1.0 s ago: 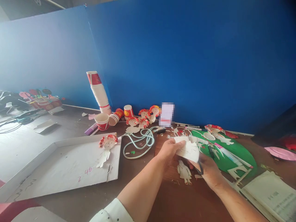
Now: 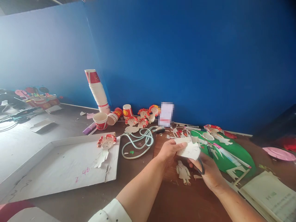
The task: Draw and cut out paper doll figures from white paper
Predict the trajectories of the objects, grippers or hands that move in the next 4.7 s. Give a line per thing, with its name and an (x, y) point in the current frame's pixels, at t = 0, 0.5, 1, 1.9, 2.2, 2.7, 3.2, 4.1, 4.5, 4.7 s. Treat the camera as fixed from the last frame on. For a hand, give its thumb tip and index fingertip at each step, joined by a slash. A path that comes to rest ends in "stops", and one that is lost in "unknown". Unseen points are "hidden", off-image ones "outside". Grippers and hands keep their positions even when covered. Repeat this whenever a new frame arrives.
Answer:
white paper piece with doll outline: (189, 149) (191, 149) (191, 150) (191, 150) (191, 149) (191, 150) (185, 151) (176, 137) (178, 137) (179, 138)
black-handled scissors: (199, 163) (201, 165) (201, 166) (201, 166) (201, 166) (200, 166) (204, 149) (192, 154) (194, 155) (195, 155)
left hand: (187, 144)/(188, 145) (189, 145)/(187, 144) (187, 144)/(186, 144) (188, 144)/(187, 144) (188, 144)/(187, 144) (187, 144)/(186, 143) (186, 148)/(182, 140) (184, 140)/(180, 137) (187, 142)/(183, 139) (188, 143)/(183, 139)
right hand: (189, 155)/(191, 163) (190, 156)/(196, 166) (189, 157)/(193, 163) (189, 156)/(194, 164) (189, 157)/(194, 164) (188, 157)/(192, 161) (193, 150)/(193, 145) (186, 155)/(183, 154) (186, 154)/(190, 164) (187, 154)/(189, 164)

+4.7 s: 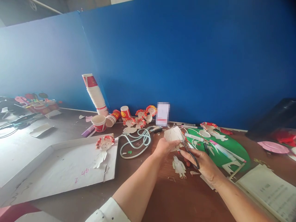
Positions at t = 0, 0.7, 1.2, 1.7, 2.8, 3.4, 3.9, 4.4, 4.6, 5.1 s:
black-handled scissors: (190, 152) (190, 153) (190, 155) (191, 156) stops
left hand: (183, 141)/(179, 137) (181, 142)/(179, 137) (181, 143)/(178, 138) (180, 145)/(177, 139) (179, 147)/(177, 140) (179, 148)/(177, 141) (179, 146)/(174, 139) (178, 149)/(176, 141) (178, 146)/(174, 140) (175, 141)/(171, 136)
right hand: (182, 151)/(185, 160) (182, 152)/(181, 156) (181, 153)/(181, 158) (182, 155)/(180, 157) (184, 158)/(181, 159) (184, 158)/(180, 159) stops

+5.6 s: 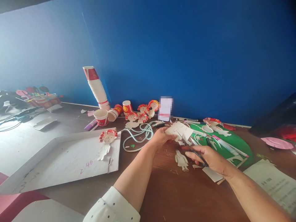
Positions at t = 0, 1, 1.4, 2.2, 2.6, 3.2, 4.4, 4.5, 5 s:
left hand: (178, 136)/(175, 132) (178, 137)/(174, 133) (178, 137)/(174, 133) (178, 137)/(175, 132) (178, 137)/(175, 133) (181, 135)/(177, 131) (186, 139)/(182, 135) stops
right hand: (186, 152)/(182, 150) (186, 151)/(182, 151) (186, 150)/(183, 152) (186, 150)/(184, 155) (186, 151)/(184, 155) (186, 146)/(182, 148) (185, 146)/(188, 152) stops

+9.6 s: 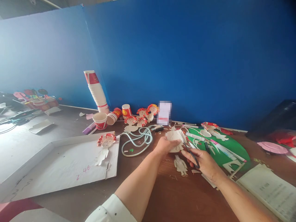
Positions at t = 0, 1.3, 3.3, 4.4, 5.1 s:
right hand: (183, 153)/(184, 159) (183, 151)/(183, 156) (184, 151)/(188, 161) (184, 152)/(193, 163) (185, 154)/(194, 164)

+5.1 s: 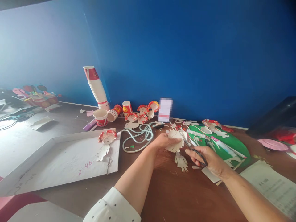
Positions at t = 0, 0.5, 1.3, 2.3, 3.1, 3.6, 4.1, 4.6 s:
left hand: (182, 140)/(180, 139) (182, 140)/(180, 140) (182, 140)/(179, 141) (181, 141)/(179, 141) (177, 136)/(175, 135) (177, 137)/(174, 136) (180, 138)/(177, 139) (183, 143)/(181, 143)
right hand: (186, 150)/(195, 160) (186, 150)/(195, 160) (185, 151)/(193, 160) (185, 151)/(197, 162) (183, 156)/(187, 154) (183, 154)/(183, 142) (185, 152)/(183, 153) (186, 152)/(189, 159)

